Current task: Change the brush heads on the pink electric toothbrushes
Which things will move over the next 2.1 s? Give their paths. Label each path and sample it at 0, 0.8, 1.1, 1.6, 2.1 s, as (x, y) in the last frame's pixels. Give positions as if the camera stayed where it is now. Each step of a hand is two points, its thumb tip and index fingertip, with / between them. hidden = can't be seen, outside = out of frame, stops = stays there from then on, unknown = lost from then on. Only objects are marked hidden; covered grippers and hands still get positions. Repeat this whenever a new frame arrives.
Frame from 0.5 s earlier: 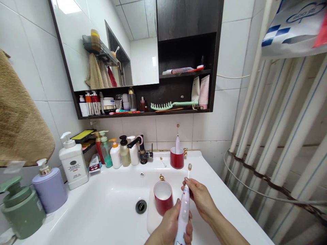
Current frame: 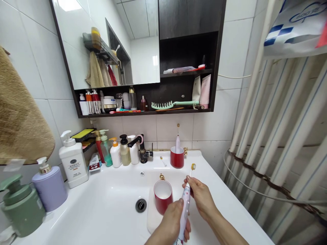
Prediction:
pink electric toothbrush handle: (184, 212) (179, 209) (170, 196) (165, 188) (177, 209)
white brush head with yellowish bristles: (192, 172) (189, 169) (162, 163) (157, 162) (157, 162)
white brush head with yellowish bristles: (163, 161) (163, 161) (163, 161) (161, 159) (182, 162)
left hand: (178, 194)/(190, 213) (176, 191)/(185, 208) (161, 182)/(173, 193) (155, 179)/(169, 188) (165, 192)/(183, 209)
right hand: (187, 177)/(185, 183) (185, 168)/(183, 174) (160, 161)/(163, 164) (158, 159)/(159, 157) (176, 164)/(178, 170)

